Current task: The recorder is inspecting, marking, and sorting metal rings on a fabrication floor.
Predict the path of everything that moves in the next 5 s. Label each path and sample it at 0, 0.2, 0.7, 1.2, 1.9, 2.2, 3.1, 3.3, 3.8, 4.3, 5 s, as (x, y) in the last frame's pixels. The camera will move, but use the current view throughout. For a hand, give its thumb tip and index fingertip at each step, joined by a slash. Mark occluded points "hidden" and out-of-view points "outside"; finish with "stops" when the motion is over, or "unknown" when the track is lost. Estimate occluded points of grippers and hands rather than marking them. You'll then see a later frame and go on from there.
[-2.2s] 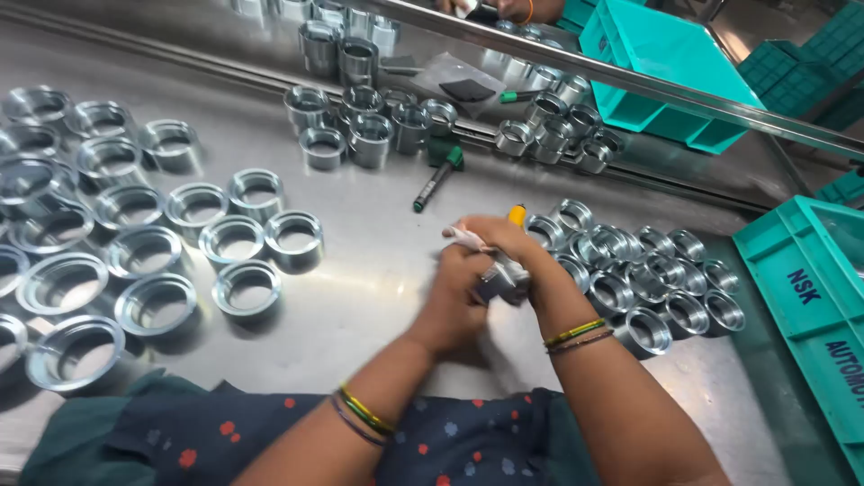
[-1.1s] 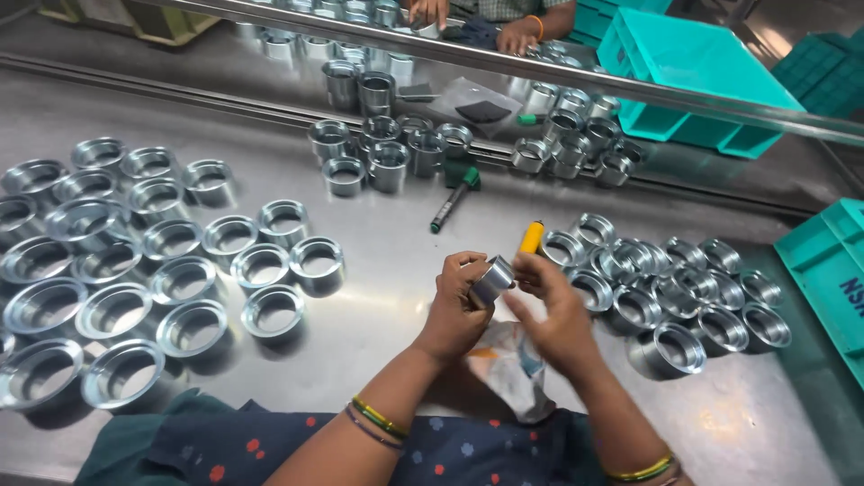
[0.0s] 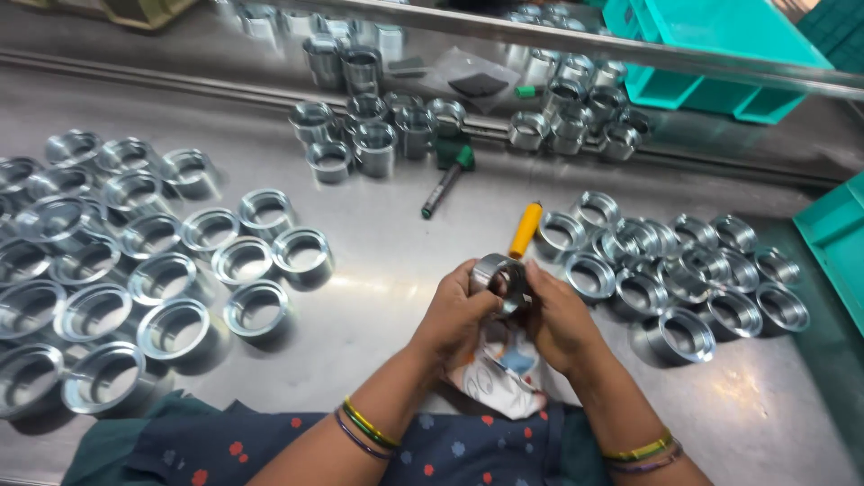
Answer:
shiny metal ring: (499, 281) (489, 278) (618, 339) (646, 338) stops
shiny metal ring: (301, 255) (301, 255) (383, 254) (463, 253) (515, 280) (518, 274) (513, 276) (516, 280) (479, 262) (500, 292) (457, 276)
left hand: (499, 300)/(500, 278) (457, 251)/(473, 274) (420, 244)/(376, 217) (476, 264)/(467, 274) (501, 315)/(517, 267) (506, 317)/(515, 271) (501, 310)/(517, 267) (506, 313)/(517, 271) (446, 241)/(462, 258) (485, 258)/(502, 272) (411, 236)/(482, 244)
right hand: (536, 262)/(507, 262) (521, 271)/(503, 279) (608, 376)/(616, 360) (518, 281)/(519, 260) (529, 260)/(495, 263) (525, 270)/(508, 256) (536, 260)/(505, 266) (518, 274)/(512, 248) (512, 282)/(498, 268) (514, 265)/(505, 273) (468, 315)/(460, 284)

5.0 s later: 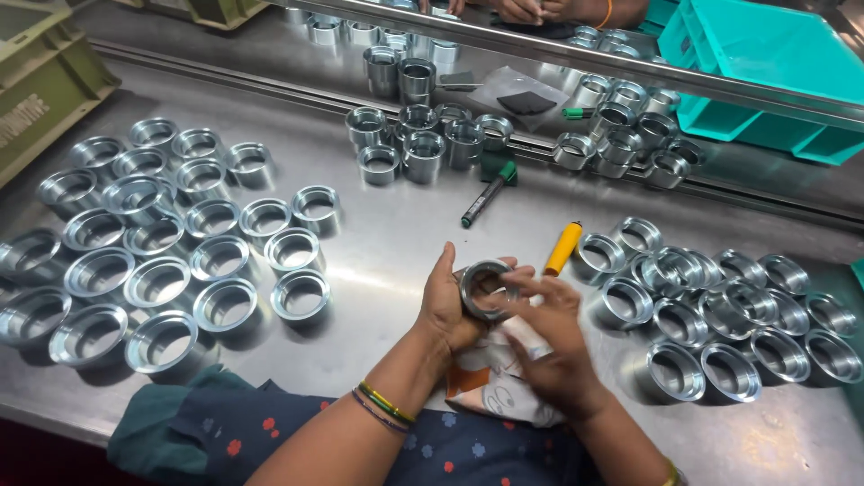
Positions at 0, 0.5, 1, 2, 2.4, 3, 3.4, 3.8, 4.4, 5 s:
shiny metal ring: (487, 290) (476, 276) (528, 289) hidden hidden hidden hidden hidden hidden hidden
shiny metal ring: (293, 254) (293, 254) (293, 254) (437, 254) (548, 295) (546, 300) (549, 303) (552, 299) (529, 294) (506, 288)
left hand: (445, 246)/(515, 261) (422, 243)/(490, 242) (472, 238)/(533, 260) (453, 266)/(443, 262) (530, 325)/(542, 296) (535, 335)/(542, 294) (531, 331)/(544, 291) (535, 334)/(545, 294) (477, 248)/(516, 285) (469, 252)/(523, 270)
right hand: (497, 330)/(491, 299) (527, 313)/(525, 295) (530, 319)/(533, 312) (514, 333)/(504, 318) (570, 292)/(517, 301) (553, 312)/(549, 286) (574, 295)/(534, 300) (554, 310)/(556, 276) (560, 303)/(544, 302) (526, 319)/(522, 297)

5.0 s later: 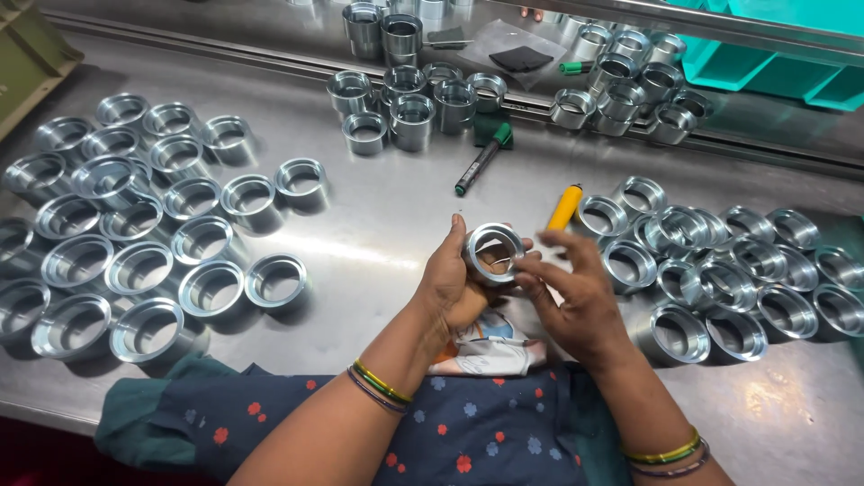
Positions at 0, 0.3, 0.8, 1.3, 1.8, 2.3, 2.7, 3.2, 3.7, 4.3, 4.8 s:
shiny metal ring: (494, 254) (485, 255) (519, 260) (573, 248) stops
shiny metal ring: (275, 283) (275, 283) (275, 283) (275, 283) (386, 265) (532, 275) (526, 271) (530, 272) (537, 269) (513, 269) (504, 274)
left hand: (453, 218)/(511, 234) (433, 211)/(510, 223) (452, 210)/(520, 234) (396, 216)/(386, 225) (403, 272)/(398, 256) (519, 307)/(523, 266) (521, 303)/(520, 259) (520, 299)/(528, 258) (521, 304)/(533, 253) (476, 245)/(493, 262) (480, 240)/(512, 246)
right hand: (513, 286)/(508, 263) (516, 291)/(516, 288) (514, 298)/(517, 281) (523, 299)/(518, 283) (523, 291)/(518, 281) (559, 262)/(526, 273) (552, 262)/(504, 272) (559, 259)/(522, 262) (553, 278)/(540, 243) (544, 275)/(523, 273) (526, 300)/(533, 249)

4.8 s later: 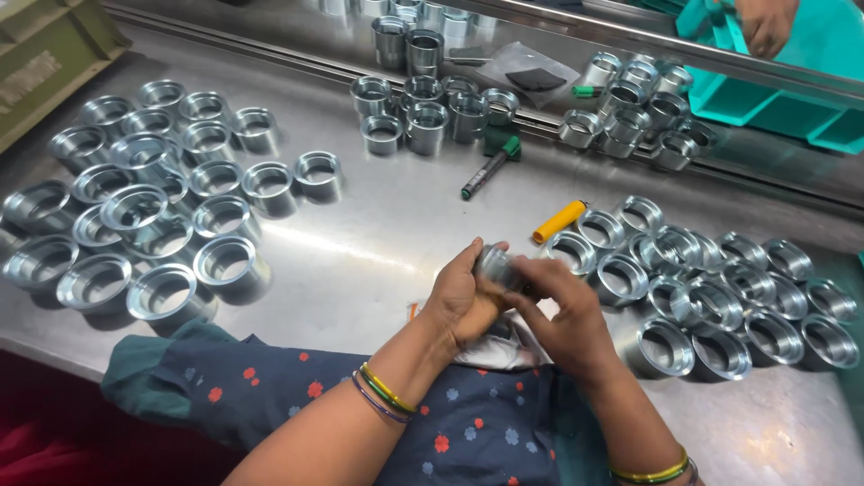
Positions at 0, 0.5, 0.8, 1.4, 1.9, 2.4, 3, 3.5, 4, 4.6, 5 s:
shiny metal ring: (497, 269) (496, 263) (541, 259) (630, 249) stops
shiny metal ring: (228, 266) (228, 266) (228, 266) (364, 231) (520, 256) (531, 268) (534, 268) (528, 268) (500, 252) (503, 257) (491, 263)
left hand: (477, 240)/(508, 247) (435, 225)/(504, 252) (443, 239)/(453, 240) (351, 204)/(353, 220) (509, 287)/(513, 250) (517, 300)/(531, 261) (522, 297)/(533, 262) (517, 298)/(526, 260) (462, 219)/(485, 244) (473, 225)/(509, 240) (455, 219)/(519, 241)
right hand: (516, 297)/(526, 249) (493, 310)/(489, 277) (607, 272)/(614, 267) (488, 287)/(492, 272) (548, 268)/(535, 253) (521, 279)/(532, 239) (538, 269)/(534, 240) (520, 280)/(527, 240) (529, 273)/(514, 263) (513, 290)/(527, 256) (484, 305)/(483, 274)

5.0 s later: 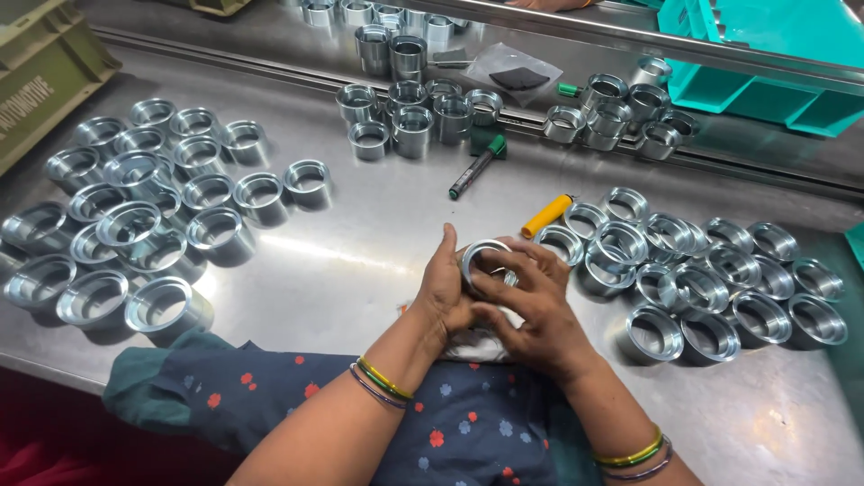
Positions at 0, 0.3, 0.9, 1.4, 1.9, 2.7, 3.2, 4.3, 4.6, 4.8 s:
shiny metal ring: (487, 267) (486, 272) (604, 313) (598, 309) stops
shiny metal ring: (261, 197) (261, 197) (264, 187) (458, 237) (504, 259) (507, 273) (508, 271) (490, 263) (486, 260) (473, 267)
left hand: (450, 225)/(514, 244) (443, 231)/(504, 254) (308, 210)/(272, 180) (458, 244)/(456, 237) (498, 297)/(502, 265) (498, 304)/(506, 269) (496, 301)/(504, 267) (430, 223)/(476, 257) (425, 226)/(470, 255) (444, 230)/(482, 246)
right hand: (479, 309)/(478, 278) (487, 310)/(490, 290) (509, 282)/(529, 294) (490, 293)/(486, 279) (510, 268)/(501, 250) (516, 272)/(509, 248) (500, 284)/(506, 245) (506, 287)/(497, 263) (515, 271)/(496, 261) (488, 290)/(498, 256)

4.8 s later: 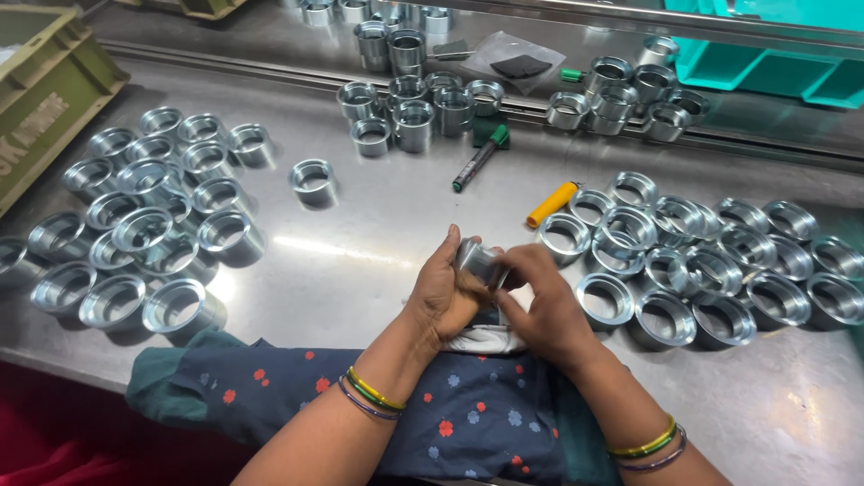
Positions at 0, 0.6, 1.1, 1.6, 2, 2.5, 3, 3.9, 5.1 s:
shiny metal ring: (479, 265) (476, 260) (474, 261) (476, 261) (527, 267) (528, 265) (529, 253) hidden hidden
shiny metal ring: (313, 181) (313, 181) (313, 181) (313, 181) (313, 181) (313, 202) (497, 240) (512, 259) (514, 256)
left hand: (449, 228)/(489, 242) (417, 221)/(490, 231) (413, 221)/(477, 227) (408, 222)/(487, 227) (439, 226)/(461, 219) (340, 226)/(322, 201) (506, 269)/(505, 248) (514, 296)/(515, 256) (507, 291)/(515, 252)
right hand: (495, 288)/(505, 252) (533, 267)/(525, 263) (544, 264)/(537, 253) (492, 293)/(494, 261) (516, 297)/(526, 287) (517, 282)/(527, 259) (539, 253)/(524, 256) (522, 265)/(522, 233) (535, 252)/(515, 239)

